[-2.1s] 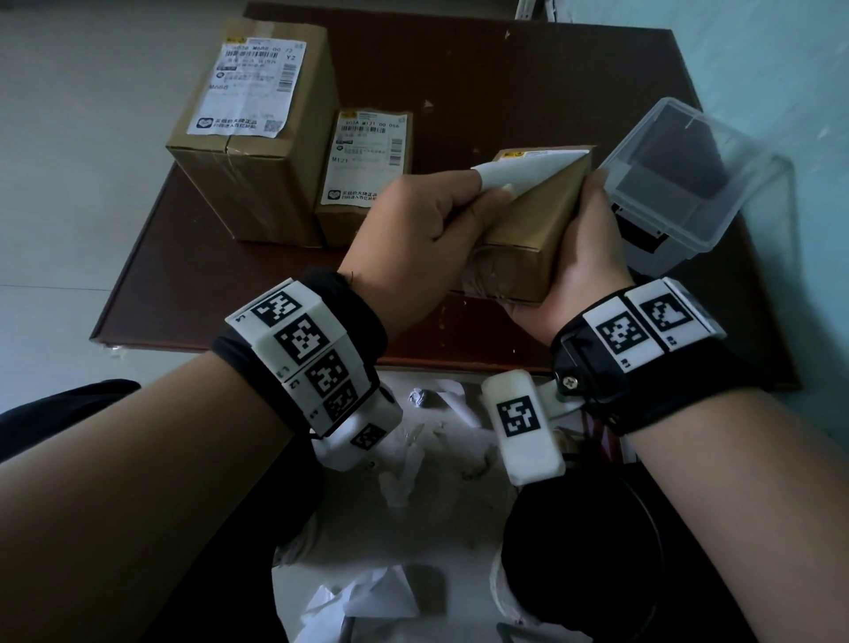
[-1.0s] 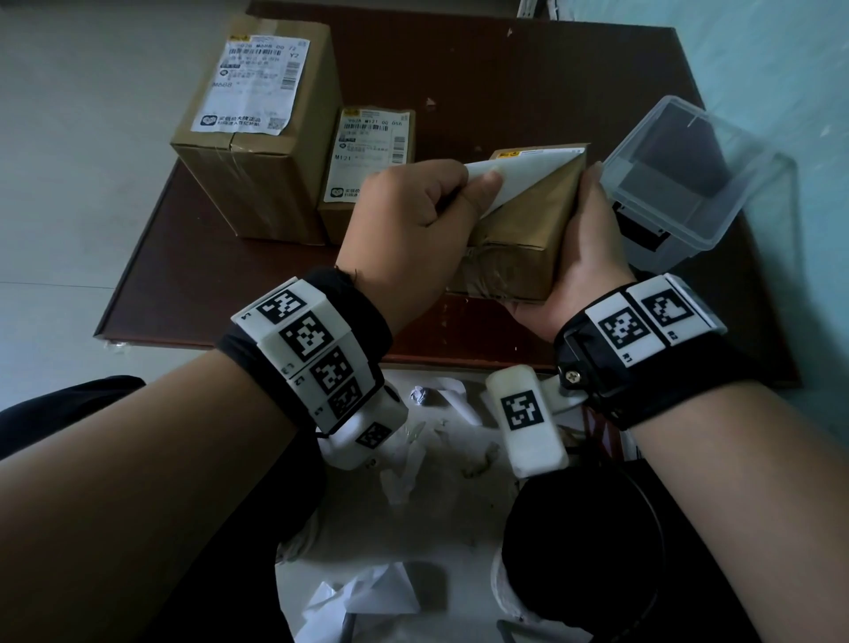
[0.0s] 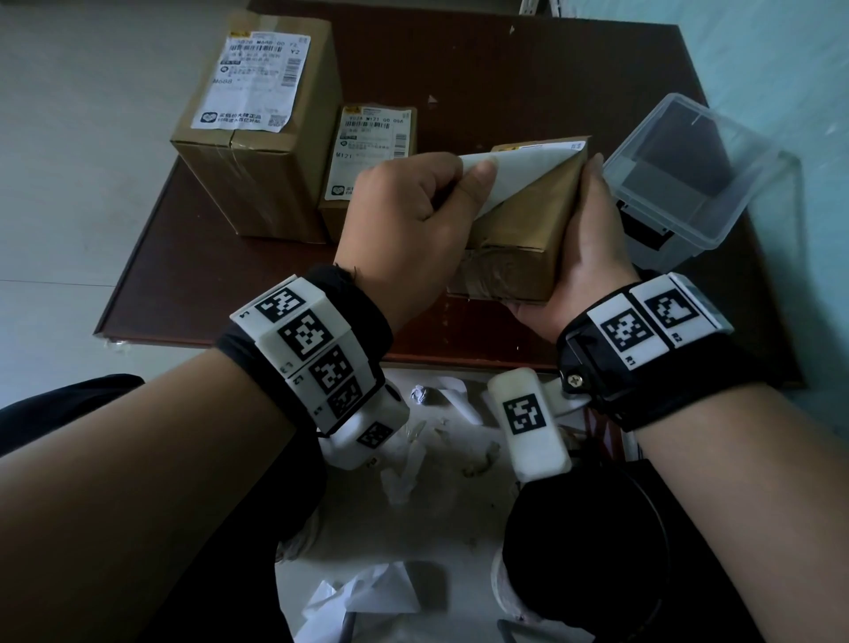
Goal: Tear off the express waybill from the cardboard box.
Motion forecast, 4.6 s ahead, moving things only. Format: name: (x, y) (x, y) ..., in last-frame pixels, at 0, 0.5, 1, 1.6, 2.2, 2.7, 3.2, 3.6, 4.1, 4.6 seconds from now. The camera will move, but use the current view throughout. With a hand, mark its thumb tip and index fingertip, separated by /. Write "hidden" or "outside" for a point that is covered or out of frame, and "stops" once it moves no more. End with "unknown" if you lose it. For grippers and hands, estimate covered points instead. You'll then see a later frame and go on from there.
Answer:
white express waybill: (511, 171) (507, 171) (505, 170) (502, 167) (500, 168) (494, 167) stops
left hand: (481, 162)/(448, 227) (477, 162)/(448, 225) (475, 159)/(449, 222) (470, 156)/(443, 212) (466, 156)/(438, 213) (461, 154)/(432, 211) (461, 153)/(438, 211) (461, 152)/(435, 211) (460, 147)/(424, 216) (461, 144)/(423, 213)

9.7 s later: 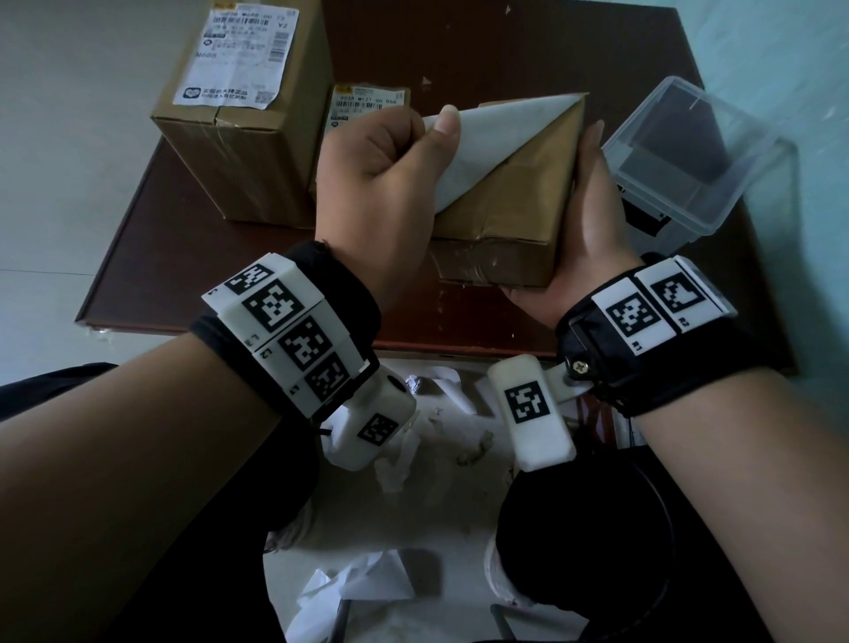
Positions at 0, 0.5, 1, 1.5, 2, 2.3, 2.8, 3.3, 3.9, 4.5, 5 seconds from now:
left hand: (448, 114)/(418, 182) (444, 114)/(419, 185) (443, 113)/(415, 187) (440, 112)/(416, 186) (438, 110)/(414, 180) (437, 109)/(414, 186) (435, 110)/(415, 185) (436, 112)/(416, 185) (437, 108)/(416, 182) (436, 114)/(402, 176) (430, 113)/(411, 180)

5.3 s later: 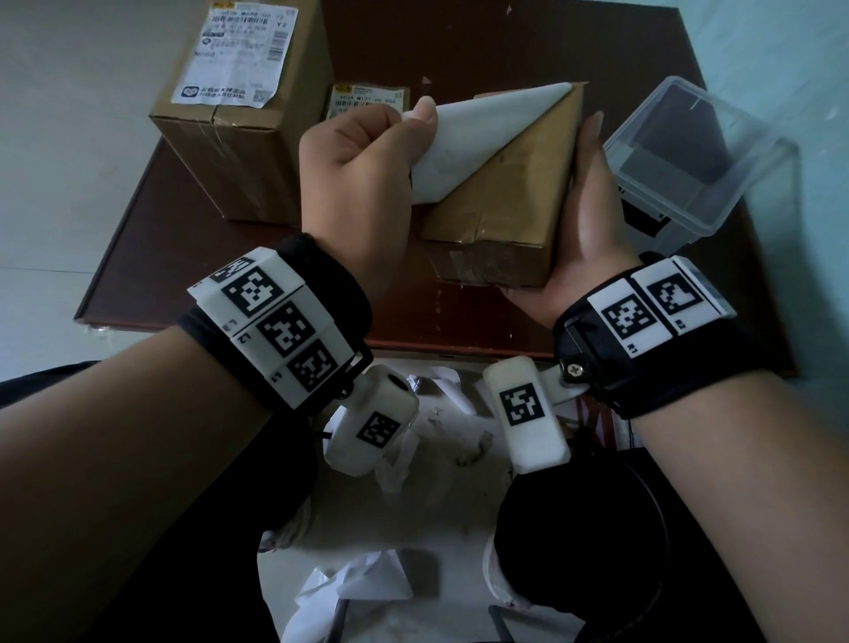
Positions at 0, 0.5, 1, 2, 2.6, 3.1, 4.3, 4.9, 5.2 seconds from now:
small brown cardboard box: (503, 186) (503, 185) (502, 186) (501, 204) (502, 199) (502, 196) (493, 201) (502, 193) (500, 200)
white express waybill: (462, 134) (460, 133) (458, 134) (458, 148) (456, 144) (455, 142) (464, 156) (446, 175) (445, 188)
left hand: (428, 112)/(411, 175) (427, 112)/(409, 173) (429, 105)/(411, 182) (426, 129)/(401, 180) (423, 127)/(403, 180) (423, 127)/(404, 175) (517, 168)/(463, 163) (470, 145)/(442, 180) (468, 156)/(454, 186)
right hand: (586, 120)/(482, 155) (585, 119)/(483, 158) (583, 120)/(482, 155) (577, 129)/(485, 170) (583, 128)/(484, 167) (582, 125)/(486, 163) (548, 104)/(493, 167) (541, 89)/(492, 163) (536, 98)/(494, 173)

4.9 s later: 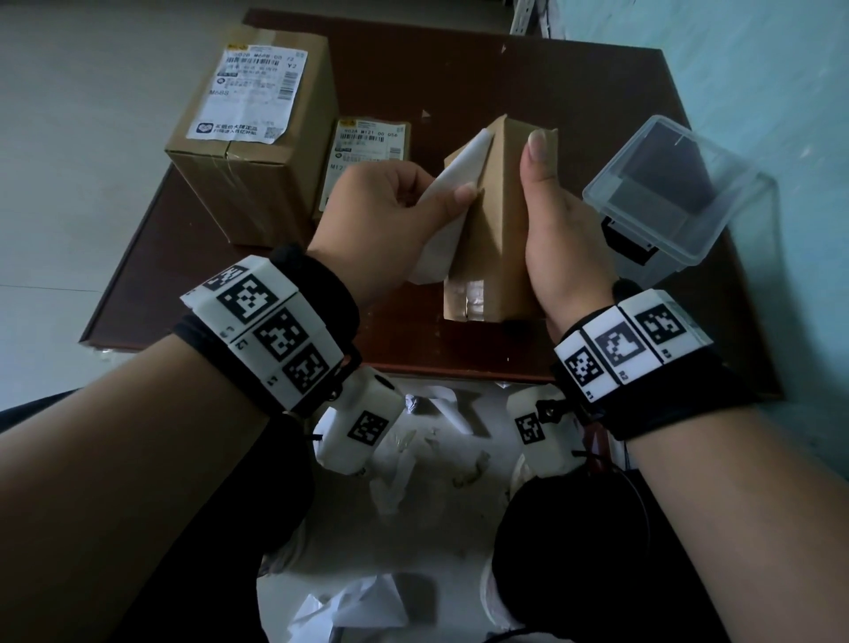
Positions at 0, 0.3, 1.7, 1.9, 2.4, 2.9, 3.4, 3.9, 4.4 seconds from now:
small brown cardboard box: (499, 225) (497, 232) (494, 255) (494, 253) stops
white express waybill: (446, 208) (445, 221) (455, 233) (455, 231) (444, 235) stops
left hand: (469, 182)/(442, 212) (467, 192)/(453, 219) (477, 199)/(464, 219) (476, 198)/(460, 221) (463, 204)/(448, 229) stops
right hand: (535, 133)/(490, 198) (530, 141)/(491, 206) (557, 173)/(503, 212) (556, 171)/(500, 207) (545, 171)/(493, 209) (546, 166)/(494, 202) stops

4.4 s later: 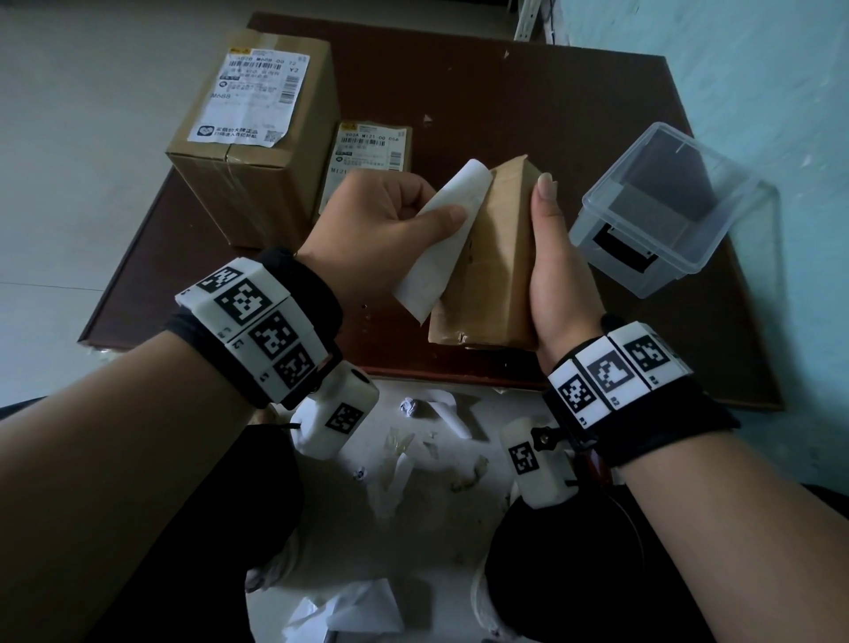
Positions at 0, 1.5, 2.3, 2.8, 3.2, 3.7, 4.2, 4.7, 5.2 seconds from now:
right hand: (544, 170)/(490, 209) (534, 183)/(496, 210) (523, 190)/(489, 214) (502, 177)/(479, 215) (499, 187)/(473, 212) stops

